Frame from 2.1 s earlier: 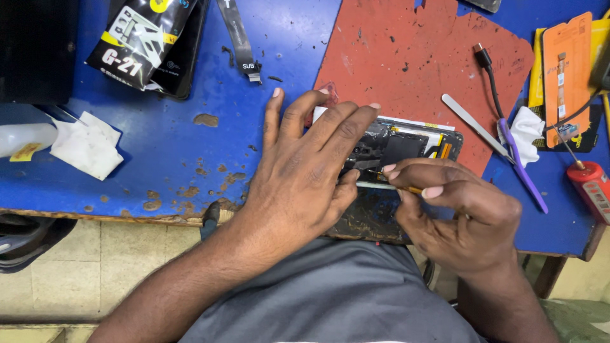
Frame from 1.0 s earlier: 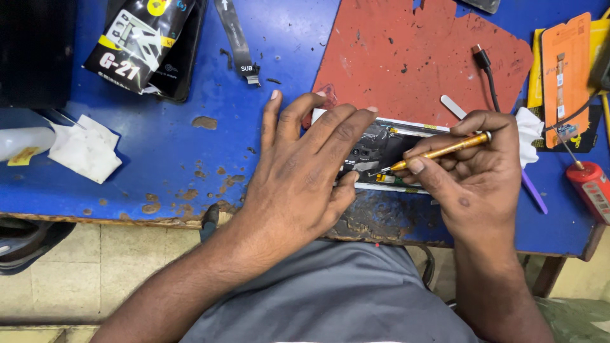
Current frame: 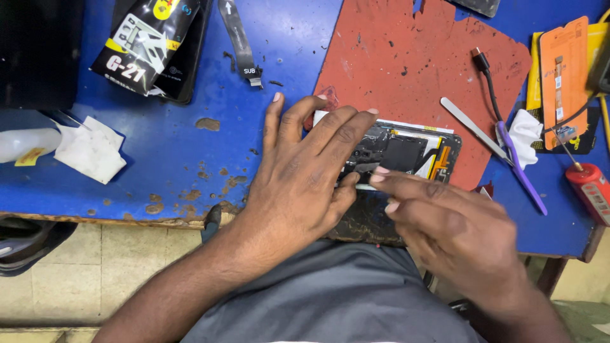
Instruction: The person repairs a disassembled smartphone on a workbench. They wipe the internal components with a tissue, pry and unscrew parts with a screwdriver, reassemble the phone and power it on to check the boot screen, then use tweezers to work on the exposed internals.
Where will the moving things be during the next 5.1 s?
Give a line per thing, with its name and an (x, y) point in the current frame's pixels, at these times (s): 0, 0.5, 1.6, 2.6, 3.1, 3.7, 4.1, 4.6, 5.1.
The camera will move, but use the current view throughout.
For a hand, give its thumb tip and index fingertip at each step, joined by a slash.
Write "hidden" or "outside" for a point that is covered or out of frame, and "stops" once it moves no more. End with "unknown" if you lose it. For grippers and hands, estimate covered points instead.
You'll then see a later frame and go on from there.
gold precision screwdriver: hidden hidden (429, 178) (437, 163) (441, 154) (438, 163) (432, 174) (415, 193) (381, 191)
left hand: (350, 181)/(368, 114) (351, 181)/(367, 114) (351, 185)/(365, 106) (361, 178)/(344, 99) (354, 175)/(354, 154) (348, 170)/(341, 163) (349, 171)/(341, 164) (346, 188)/(362, 111) (343, 187)/(362, 110)
right hand: (387, 210)/(409, 209) (381, 203)/(400, 197) (411, 175)/(437, 165) outside (417, 163)/(485, 142) (409, 171)/(474, 154) (401, 177)/(468, 158) (400, 193)/(433, 192) (374, 197)/(407, 187)

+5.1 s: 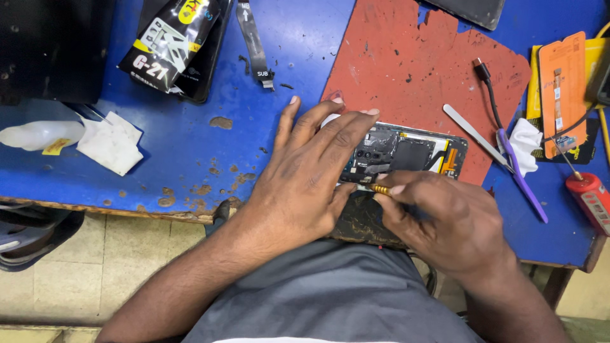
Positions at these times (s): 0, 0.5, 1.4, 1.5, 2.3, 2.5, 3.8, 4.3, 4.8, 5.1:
gold precision screwdriver: (385, 191) (439, 179) (436, 194) (433, 194) (408, 194) (406, 191) (405, 192) (396, 184) stops
left hand: (348, 188)/(368, 113) (368, 198)/(364, 186) (360, 192)/(354, 181) (361, 192)/(354, 180) (352, 190)/(370, 124) (352, 189)/(370, 125) (350, 189)/(369, 126) (350, 187)/(368, 120) stops
right hand: (377, 197)/(410, 187) (419, 188)/(479, 166) (411, 194)/(472, 185) (407, 194)/(466, 184) (388, 189)/(440, 187) (385, 186)/(434, 185) (386, 192)/(437, 184) (381, 189)/(418, 178) (383, 184)/(416, 179) (385, 196)/(415, 191)

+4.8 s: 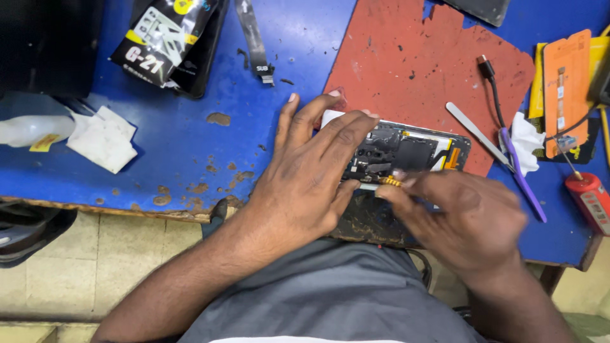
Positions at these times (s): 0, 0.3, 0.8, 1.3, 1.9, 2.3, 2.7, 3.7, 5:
gold precision screwdriver: (396, 183) (394, 185) (391, 187) (393, 185) (406, 198) (391, 195) (387, 193) (376, 188) (408, 175)
right hand: (385, 183)/(418, 178) (386, 196)/(417, 191) (383, 196)/(413, 194) (383, 194)/(422, 185) (392, 204)/(419, 194) (380, 198)/(410, 193) (372, 213)/(392, 203) (373, 193)/(394, 194) (394, 178)/(431, 168)

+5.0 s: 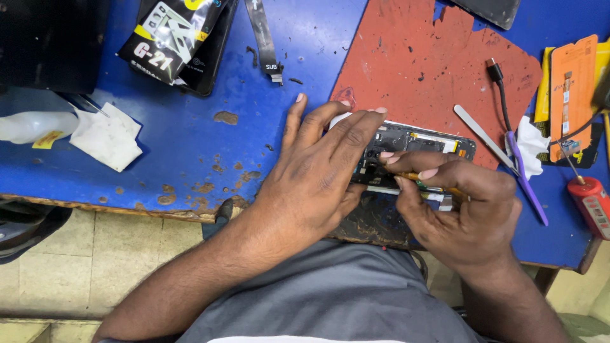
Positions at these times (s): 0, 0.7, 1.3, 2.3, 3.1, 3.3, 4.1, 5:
gold precision screwdriver: (416, 177) (393, 174) (385, 167) (409, 170) hidden hidden (531, 121) (474, 206)
left hand: (359, 192)/(377, 110) (356, 191)/(376, 109) (351, 190)/(374, 111) (352, 193)/(374, 112) (427, 17)/outside (387, 16)/(393, 3) (435, 118)/(421, 106) (386, 170)/(426, 104)
right hand: (401, 181)/(439, 171) (383, 179)/(401, 178) (383, 178)/(412, 169) (394, 176)/(412, 160) unknown

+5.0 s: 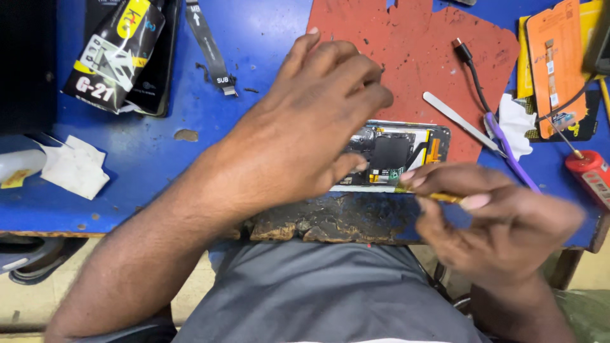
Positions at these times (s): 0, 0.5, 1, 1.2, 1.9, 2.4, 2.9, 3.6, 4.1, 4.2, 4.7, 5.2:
gold precision screwdriver: (445, 198) (415, 204) (407, 205) (393, 196) (407, 184) (416, 176) (444, 143) (493, 83) (491, 86) (493, 87) (492, 95) (503, 93)
left hand: (357, 168)/(385, 97) (350, 176)/(374, 120) (349, 177)/(375, 119) (352, 176)/(378, 117) (352, 177)/(379, 119) (351, 174)/(380, 116) (335, 50)/(339, 44) (388, 110)/(381, 91) (384, 110)/(377, 96) (384, 109)/(376, 97) (376, 101)/(380, 88) (374, 98)/(375, 86)
right hand: (423, 191)/(479, 189) (399, 199)/(436, 208) (387, 202)/(426, 210) (386, 205)/(411, 209) (379, 203)/(406, 205) (414, 176)/(438, 164) unknown

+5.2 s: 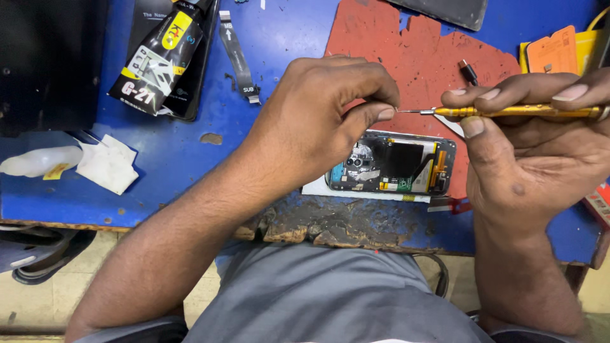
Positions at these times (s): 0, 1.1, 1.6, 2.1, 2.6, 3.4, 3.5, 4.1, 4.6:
gold precision screwdriver: (505, 111) (413, 137) (400, 137) (361, 136) (393, 125) (503, 96) (509, 114) (498, 136) (494, 134)
left hand: (387, 111)/(388, 101) (348, 67)/(347, 57) (351, 67)/(346, 57) (349, 61)/(343, 50) (346, 64)/(346, 53) (376, 91)/(368, 81) (390, 112)/(377, 104) (391, 130)/(381, 114) (391, 130)/(379, 118)
right hand: (474, 113)/(531, 98) (394, 142)/(427, 122) (380, 139)/(412, 121) (364, 139)/(376, 117) (369, 138)/(390, 114) (466, 101)/(491, 75) (481, 114)/(511, 97) (461, 130)/(520, 111) (454, 131)/(512, 117)

